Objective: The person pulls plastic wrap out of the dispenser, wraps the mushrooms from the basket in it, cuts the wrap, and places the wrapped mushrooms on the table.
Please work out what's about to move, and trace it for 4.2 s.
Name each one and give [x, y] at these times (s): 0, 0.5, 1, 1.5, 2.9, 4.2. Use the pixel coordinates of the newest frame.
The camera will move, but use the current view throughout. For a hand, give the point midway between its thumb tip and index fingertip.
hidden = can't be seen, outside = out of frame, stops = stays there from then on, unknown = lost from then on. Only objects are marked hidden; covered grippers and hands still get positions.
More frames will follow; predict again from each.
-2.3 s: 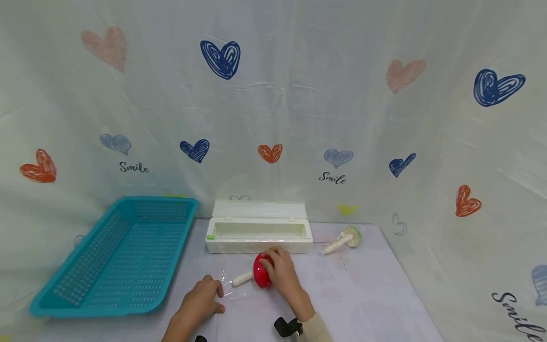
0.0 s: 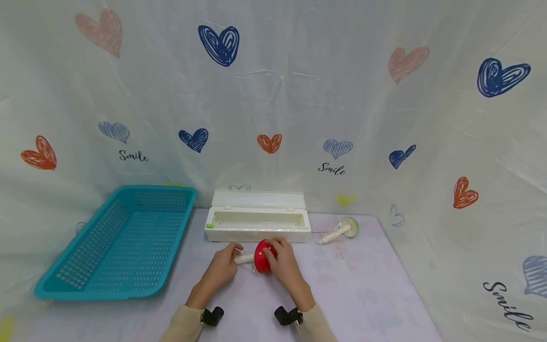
red-capped toy mushroom: [259, 257] [260, 256] [259, 256] [258, 254] [261, 241] [266, 218]
clear plastic wrap sheet: [249, 257] [250, 256] [250, 255] [249, 254] [252, 242] [257, 223]
left hand: [234, 258] [235, 265] [238, 263] [233, 264] [240, 254] [239, 225]
right hand: [261, 249] [263, 248] [261, 248] [260, 253] [264, 242] [274, 221]

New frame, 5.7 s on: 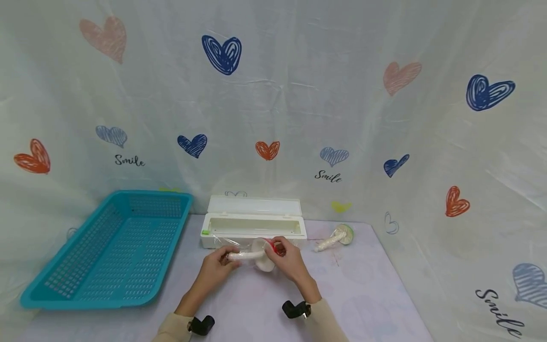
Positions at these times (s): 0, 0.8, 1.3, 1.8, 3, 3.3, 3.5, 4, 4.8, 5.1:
red-capped toy mushroom: [259, 255] [258, 253] [255, 257] [253, 257] [245, 260] stops
clear plastic wrap sheet: [250, 251] [249, 254] [248, 258] [246, 260] [228, 262] stops
left hand: [235, 259] [236, 261] [233, 270] [228, 260] [202, 235] [205, 232] stops
right hand: [264, 249] [264, 255] [260, 260] [258, 256] [224, 227] [220, 225] [215, 226] [201, 232] [208, 234] [212, 234]

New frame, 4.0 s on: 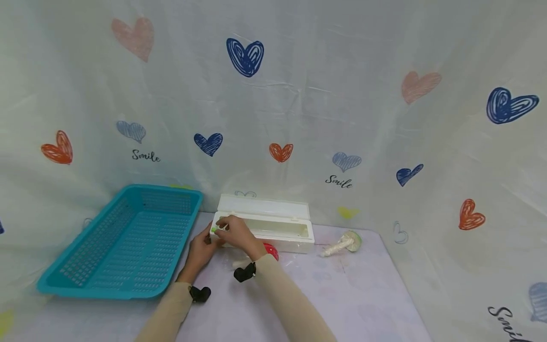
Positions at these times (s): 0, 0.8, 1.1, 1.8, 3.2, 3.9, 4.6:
green sliding cutter of the wrap dispenser: [214, 230] [220, 230] [224, 230] [228, 231] [262, 233] [268, 234] [295, 235]
right hand: [211, 230] [217, 232] [222, 233] [226, 235] [261, 237] [268, 239] [296, 240]

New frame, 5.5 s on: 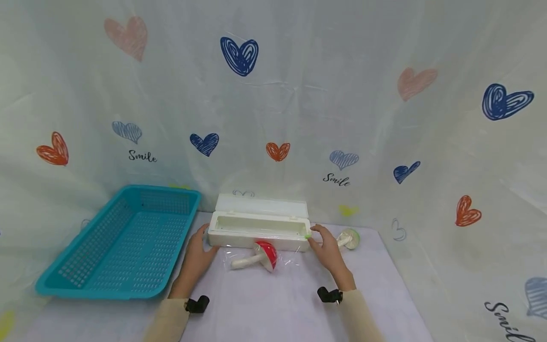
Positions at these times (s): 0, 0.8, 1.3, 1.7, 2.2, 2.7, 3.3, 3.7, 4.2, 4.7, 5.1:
red-capped toy mushroom: [261, 256] [259, 258] [258, 274] [255, 271] [253, 267] [255, 271] [252, 272] [253, 272] [256, 272] [256, 269] [252, 268]
clear plastic wrap sheet: [256, 256] [252, 260] [251, 270] [253, 268] [250, 268] [250, 274] [249, 274] [253, 274] [252, 272] stops
left hand: [209, 237] [238, 272] [236, 284] [228, 279] [234, 282] [228, 279] [227, 279] [229, 277] [231, 282] [229, 274] [229, 277]
right hand: [307, 236] [264, 262] [268, 273] [273, 271] [266, 268] [263, 263] [268, 256] [269, 258] [264, 268] [268, 263] [264, 266]

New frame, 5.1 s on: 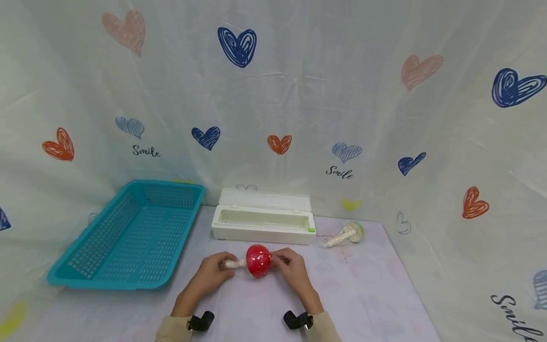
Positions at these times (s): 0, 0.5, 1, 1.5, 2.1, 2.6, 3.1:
red-capped toy mushroom: [255, 261] [258, 262] [257, 264] [258, 263] [279, 266] [312, 264] [348, 262]
clear plastic wrap sheet: [250, 262] [252, 263] [253, 263] [253, 263] [275, 266] [307, 266] [344, 263]
left hand: [232, 270] [231, 265] [236, 264] [231, 268] [247, 272] [286, 277] [320, 274]
right hand: [266, 259] [270, 258] [270, 262] [272, 257] [293, 259] [330, 260] [369, 262]

